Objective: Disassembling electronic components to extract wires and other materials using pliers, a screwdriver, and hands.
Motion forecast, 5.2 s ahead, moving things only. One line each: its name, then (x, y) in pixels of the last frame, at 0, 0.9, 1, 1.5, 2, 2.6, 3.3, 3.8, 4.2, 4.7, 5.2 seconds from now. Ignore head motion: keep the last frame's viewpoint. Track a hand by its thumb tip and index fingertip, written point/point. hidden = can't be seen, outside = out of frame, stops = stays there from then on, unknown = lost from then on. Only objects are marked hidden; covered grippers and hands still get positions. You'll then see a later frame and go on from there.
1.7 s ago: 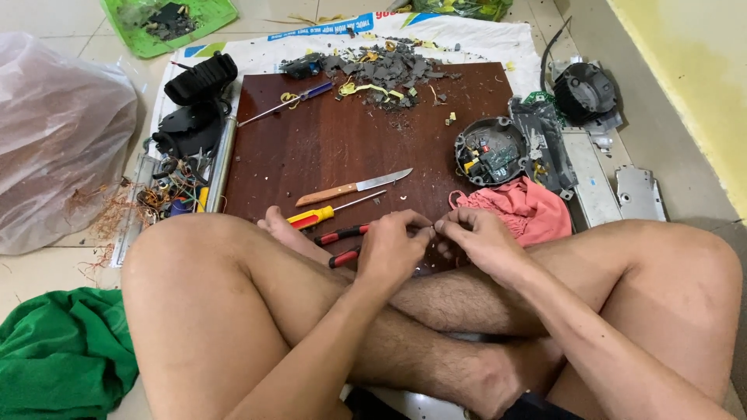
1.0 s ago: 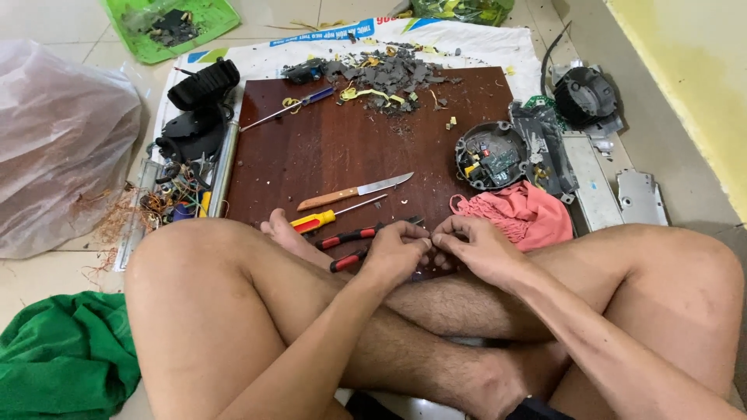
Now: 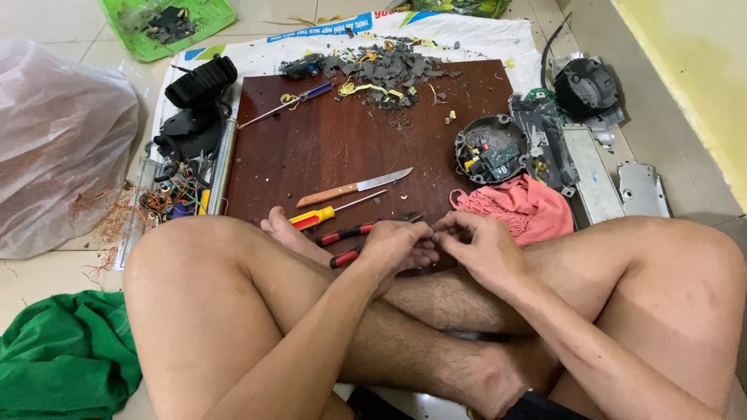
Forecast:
red and black handled pliers: (362, 239) (362, 239) (362, 239) (383, 229) (405, 216) (410, 221) (416, 221) (414, 220) (390, 205) (371, 220) (371, 220)
small copper wire coil component: (433, 233) (442, 225) (457, 213) (471, 199) (459, 198) (453, 208) (456, 206) (456, 204) (451, 208) (433, 223) (432, 230)
left hand: (432, 233)/(433, 239) (427, 229)/(422, 221) (402, 236)/(393, 218) (365, 234)/(359, 226) (386, 239)/(390, 215) (387, 248)/(390, 224) (396, 243)/(396, 226) (394, 242)/(396, 225) (400, 212)/(391, 208) (422, 228)/(426, 220) (425, 238)/(425, 234)
right hand: (440, 241)/(435, 234) (445, 229)/(441, 219) (458, 211)/(459, 203) (474, 202)/(471, 192) (462, 200)/(461, 198) (451, 211)/(451, 208) (454, 206)/(452, 206) (457, 206)/(455, 206) (451, 210)/(449, 208) (441, 228)/(438, 213) (441, 235)/(436, 232)

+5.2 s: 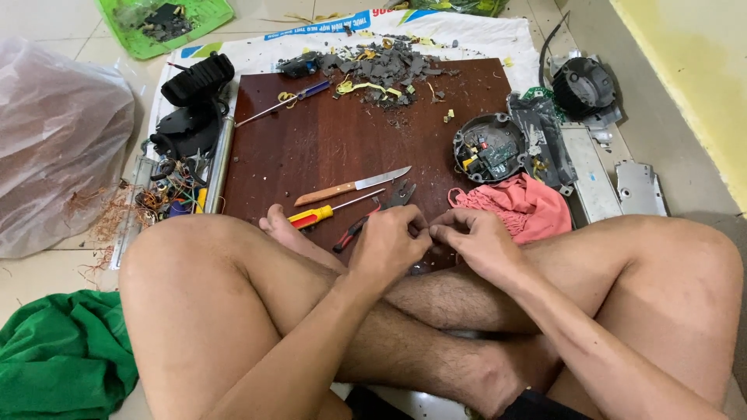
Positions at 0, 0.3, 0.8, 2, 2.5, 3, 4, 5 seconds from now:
red and black handled pliers: (369, 219) (369, 219) (369, 219) (369, 219) (369, 219) (369, 219) (383, 209) (407, 216)
small copper wire coil component: (430, 229) (436, 231) (425, 236) (430, 223) (434, 223) (431, 225) (456, 200) (448, 206)
left hand: (423, 237)/(423, 232) (434, 240)/(427, 238) (423, 241)/(422, 240) (421, 235)/(426, 219) (427, 226)/(431, 222) (425, 226)/(426, 225) (370, 220)/(359, 206) (384, 236)/(383, 220)
right hand: (439, 234)/(434, 230) (442, 231)/(434, 234) (429, 248)/(426, 230) (436, 227)/(435, 218) (441, 223)/(438, 217) (439, 231)/(438, 220) (457, 199)/(450, 201) (445, 208)/(443, 213)

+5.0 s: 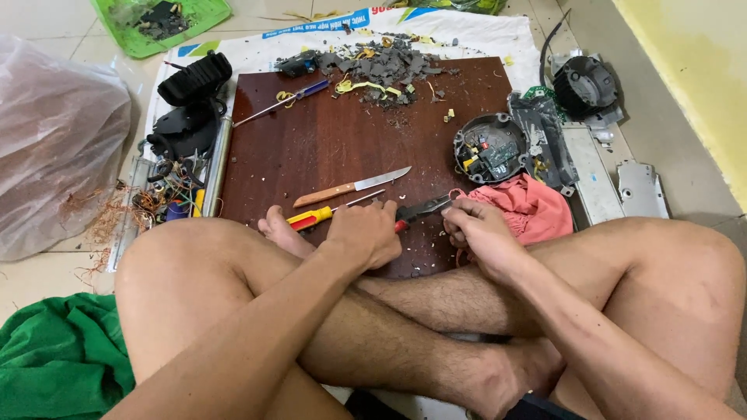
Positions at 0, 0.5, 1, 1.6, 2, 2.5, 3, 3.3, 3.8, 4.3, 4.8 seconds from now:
red and black handled pliers: (406, 216) (406, 216) (407, 216) (400, 216) (400, 222) (397, 222) (376, 212) (360, 228) stops
small copper wire coil component: (447, 207) (443, 209) (442, 208) (442, 209) (441, 208) (438, 211) (440, 210) (426, 221) (413, 209) (419, 229) (422, 227)
left hand: (384, 237)/(382, 220) (384, 230)/(382, 222) (386, 237)/(383, 223) (389, 238)/(380, 224) (382, 243)/(377, 230) (383, 234)/(373, 232) (371, 224)/(353, 213) (413, 223)/(415, 199) (405, 210)/(404, 204) (414, 236)/(416, 228) (417, 234)/(419, 223)
right hand: (444, 208)/(442, 214) (443, 213)/(442, 226) (441, 212)/(439, 223) (444, 210)/(437, 215) (445, 211)/(436, 215) (444, 215)/(435, 222) (448, 213)/(438, 213) (437, 225)/(425, 229) (457, 203)/(449, 206) (432, 213)/(432, 206) (430, 227)/(425, 230)

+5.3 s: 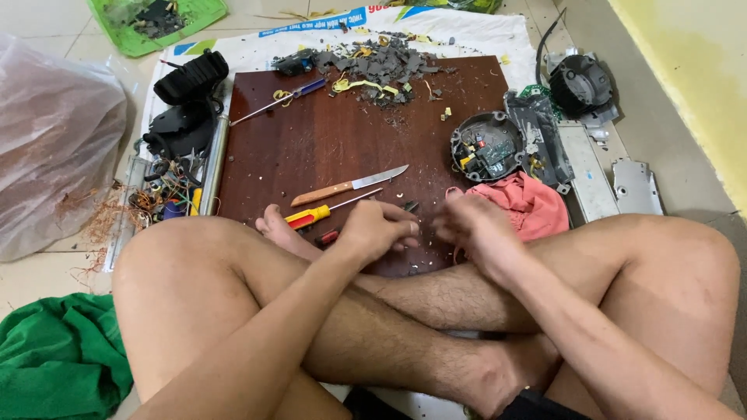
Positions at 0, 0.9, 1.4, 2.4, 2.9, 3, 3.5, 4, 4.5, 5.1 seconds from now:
red and black handled pliers: (361, 224) (361, 224) (361, 224) (361, 224) (361, 224) (361, 224) (361, 224) (361, 224) (361, 224) (384, 217)
small copper wire coil component: (418, 225) (404, 215) (423, 225) (421, 223) (365, 192) (395, 202) (414, 234) (324, 175) (376, 184) (345, 151)
left hand: (413, 230)/(414, 223) (400, 224)/(411, 204) (417, 231)/(418, 226) (418, 225)/(417, 218) (362, 185)/(362, 186) (391, 202)/(388, 202) (400, 242)/(404, 238) (315, 170)/(317, 179) (370, 178)/(373, 185) (338, 143)/(345, 148)
right hand: (449, 195)/(446, 203) (447, 197)/(443, 208) (430, 216)/(428, 230) (422, 226)/(417, 231) (482, 183)/(452, 191) (450, 213)/(434, 207) (426, 239)/(428, 227) (433, 224)/(431, 221) (377, 236)/(393, 233) (397, 234)/(398, 229)

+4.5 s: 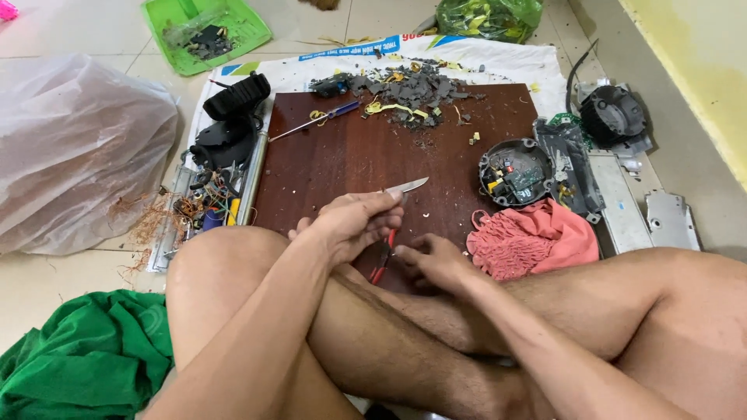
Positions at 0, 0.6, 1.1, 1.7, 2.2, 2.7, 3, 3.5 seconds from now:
red and black handled pliers: (385, 250) (408, 235) (415, 238) (420, 255) (427, 255) stops
small copper wire coil component: (399, 201) (372, 167) hidden hidden hidden hidden hidden hidden
round gray metal housing with electronic parts: (515, 173) (515, 173) (515, 173) (515, 173) (515, 173) (519, 189) (512, 190) (511, 188)
small green circuit board with yellow transformer: hidden hidden hidden hidden hidden (526, 185) (529, 187) (558, 170)
left hand: (394, 195)/(396, 201) (365, 160)/(372, 164) (256, 153)/(273, 160) (401, 236)/(397, 225) (407, 256)/(403, 253) (407, 259)/(402, 257) stops
right hand: (398, 251)/(413, 248) (417, 250)/(419, 246) (420, 253)/(421, 243) (438, 238)/(439, 235) (527, 202)/(527, 191) (532, 206)/(531, 194) (529, 198)/(541, 189) (555, 184)/(577, 173)

